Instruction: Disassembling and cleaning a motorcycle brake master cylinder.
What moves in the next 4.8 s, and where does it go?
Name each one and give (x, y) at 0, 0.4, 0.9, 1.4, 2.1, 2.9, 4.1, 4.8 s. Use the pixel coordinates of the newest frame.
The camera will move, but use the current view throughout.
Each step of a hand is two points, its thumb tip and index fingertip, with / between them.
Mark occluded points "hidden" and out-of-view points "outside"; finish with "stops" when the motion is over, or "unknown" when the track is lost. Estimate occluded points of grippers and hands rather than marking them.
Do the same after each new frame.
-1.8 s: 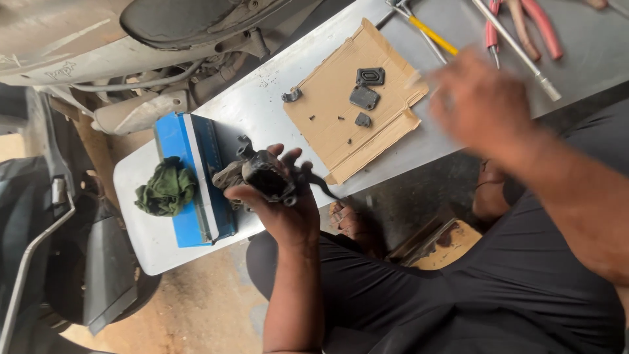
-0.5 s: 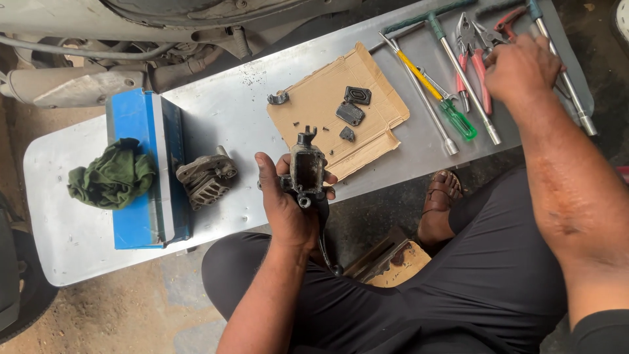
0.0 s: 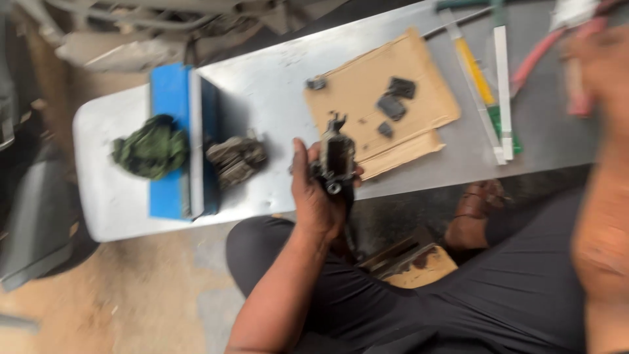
black brake master cylinder body: (336, 157) (309, 159) (302, 165) (317, 186) (332, 211) (322, 211) (230, 169) (245, 173)
black brake lever: (350, 211) (342, 212) (340, 194) (350, 191) hidden hidden (295, 198) (298, 208)
red-handled combination pliers: (560, 39) (507, 102) (400, 231) (395, 254) (393, 260) (389, 258) (401, 182) (385, 160)
metal lever pivot bolt: hidden hidden hidden hidden hidden hidden (367, 129) (378, 111)
left hand: (292, 143)/(340, 147) (261, 150)/(319, 142) (261, 155)/(311, 150) (277, 180)/(325, 171) (303, 196)/(331, 191) (292, 208)/(317, 191) (194, 163)/(239, 155) (215, 159)/(254, 160)

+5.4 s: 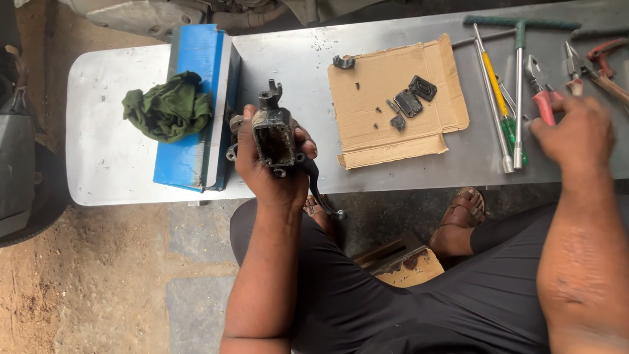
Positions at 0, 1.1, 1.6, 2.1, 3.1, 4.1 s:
black brake master cylinder body: (273, 136) (280, 141) (282, 140) (284, 139) (288, 135) (292, 134)
black brake lever: (314, 187) (302, 190) (299, 193) (300, 195) (298, 189) (309, 180)
small dark screw: (378, 109) (369, 79) hidden hidden (361, 80) (361, 80)
left hand: (241, 116)/(268, 113) (244, 114)/(273, 113) (245, 115)/(276, 115) (246, 117)/(279, 118) (252, 113)/(286, 117) (258, 110)/(289, 111)
right hand: (538, 124)/(553, 109) (376, 81)/(374, 76) (354, 67)/(360, 59) (371, 82)/(373, 74) (425, 104)/(411, 76) (401, 114)/(406, 101)

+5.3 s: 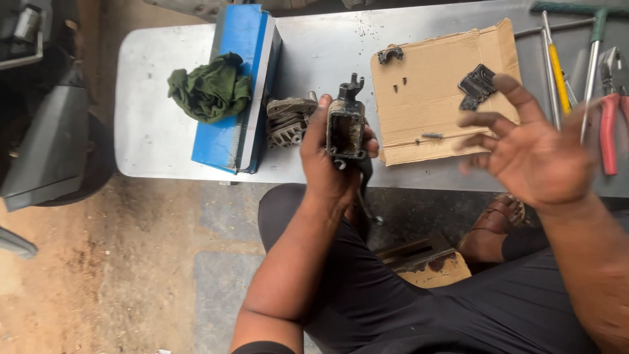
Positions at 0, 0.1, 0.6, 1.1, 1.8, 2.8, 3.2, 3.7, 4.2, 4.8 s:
black brake master cylinder body: (346, 128) (353, 122) (400, 130) (418, 131) (396, 143) (395, 147) (369, 128) (355, 125) (358, 123) (373, 136)
black brake lever: (365, 192) (372, 190) (415, 171) (442, 167) (439, 165) (427, 173) (467, 157) (441, 136) (477, 85) (483, 79)
small spring with black rubber boot: hidden hidden hidden hidden hidden hidden (447, 153) (425, 139) (436, 145) (436, 145)
left hand: (318, 101)/(356, 112) (326, 100)/(364, 110) (363, 118)/(407, 123) (370, 125)/(425, 116) (417, 135)/(399, 116) (396, 131)/(396, 133) (354, 113)/(366, 120) (322, 108)/(348, 102) (328, 111)/(353, 103) (333, 119)/(379, 119)
right hand: (490, 131)/(480, 88) (510, 139)/(481, 97) (413, 181)/(422, 151) (440, 175)/(431, 145) (449, 178)/(445, 146) (423, 172)/(437, 162) (449, 159)/(460, 148) (434, 149)/(442, 130) (485, 102)/(492, 73) (490, 93)/(503, 68)

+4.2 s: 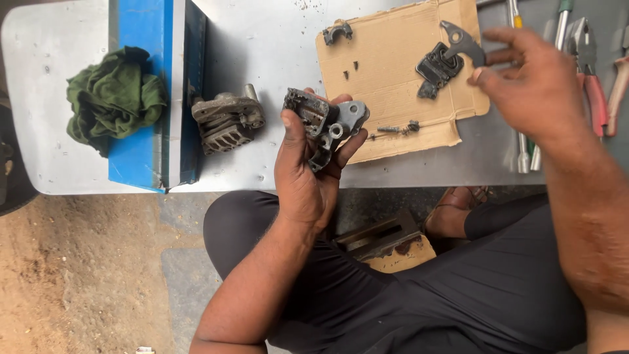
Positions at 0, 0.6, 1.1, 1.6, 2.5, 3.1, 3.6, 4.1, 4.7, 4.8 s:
black brake master cylinder body: (324, 123) (346, 132) (388, 149) (409, 170) (420, 190) (418, 188) (414, 192) (386, 167) (381, 149) (361, 153)
black brake lever: (470, 49) (478, 41) (468, 70) stops
left hand: (283, 114)/(317, 94) (294, 119)/(352, 109) (336, 132)/(392, 134) (363, 143)/(423, 158) (372, 155)/(437, 187) (374, 157)/(436, 196) (374, 164)/(418, 162) (344, 140)/(361, 121) (342, 147)/(365, 104) (321, 131)/(362, 115)
right hand: (479, 74)/(488, 36) (485, 62)/(503, 29) (416, 189)/(406, 148) (428, 192)/(423, 151) (445, 214)/(438, 179) (444, 220)/(444, 187) (436, 231)/(438, 205) (397, 205)/(403, 173) (381, 177)/(397, 146) (381, 186)/(392, 150)

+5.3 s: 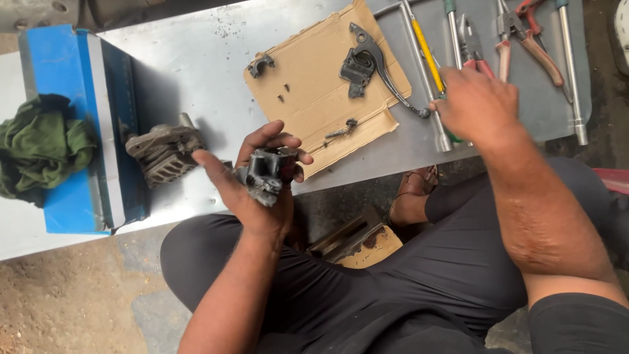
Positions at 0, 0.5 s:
black brake master cylinder body: (267, 172) (301, 186)
yellow screwdriver with green handle: (432, 74) (412, 81)
left hand: (194, 162)/(280, 130) (280, 147)/(309, 124)
right hand: (434, 106)/(449, 79) (423, 107)/(426, 80)

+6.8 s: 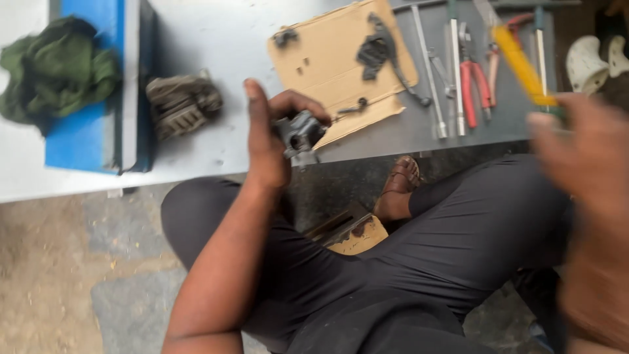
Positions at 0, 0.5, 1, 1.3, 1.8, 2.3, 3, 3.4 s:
black brake master cylinder body: (301, 136) (300, 129) (296, 137) (314, 133) (321, 134) (321, 138) stops
yellow screwdriver with green handle: (531, 84) (450, 91) stops
brown-handled circlip pliers: (494, 54) (494, 54) (463, 86) (437, 112) (374, 175) (362, 182) (351, 186) (356, 184)
left hand: (247, 86)/(316, 119) (270, 86)/(314, 108) (259, 105)/(308, 119) (279, 102)/(328, 122) (293, 108)/(328, 118) (302, 109)/(324, 120) (298, 105)/(315, 124) (303, 110)/(317, 129)
right hand: (541, 122)/(555, 106) (494, 69)/(502, 67) unknown

